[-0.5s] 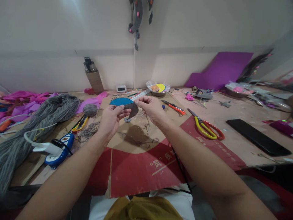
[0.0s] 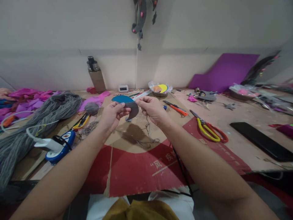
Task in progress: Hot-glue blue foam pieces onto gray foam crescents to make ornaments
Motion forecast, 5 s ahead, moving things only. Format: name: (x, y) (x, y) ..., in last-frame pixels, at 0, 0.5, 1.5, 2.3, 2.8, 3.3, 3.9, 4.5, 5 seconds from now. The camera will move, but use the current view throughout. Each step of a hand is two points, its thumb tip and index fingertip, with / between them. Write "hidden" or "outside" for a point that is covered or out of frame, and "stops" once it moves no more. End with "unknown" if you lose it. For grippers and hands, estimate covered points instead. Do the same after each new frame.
gray foam crescent with blue foam piece: (128, 102) (126, 101) (125, 105) (126, 105) (127, 104) (127, 101) (126, 102) (129, 99) (135, 100)
gray yarn strand: (148, 128) (147, 129) (141, 129) (143, 129) (143, 128) (143, 128) (142, 132) stops
left hand: (125, 104)/(120, 106) (123, 103)/(122, 104) (127, 107)/(126, 107) (128, 110)/(128, 107) (128, 107)/(127, 108) (128, 106)/(124, 106) (130, 106)/(126, 105) (134, 110)/(136, 104) (132, 108)/(133, 105)
right hand: (135, 101)/(136, 104) (133, 102)/(135, 105) (132, 104)/(136, 108) (131, 103)/(135, 107) (132, 103)/(136, 107) (134, 101)/(138, 106) (133, 106)/(132, 108) stops

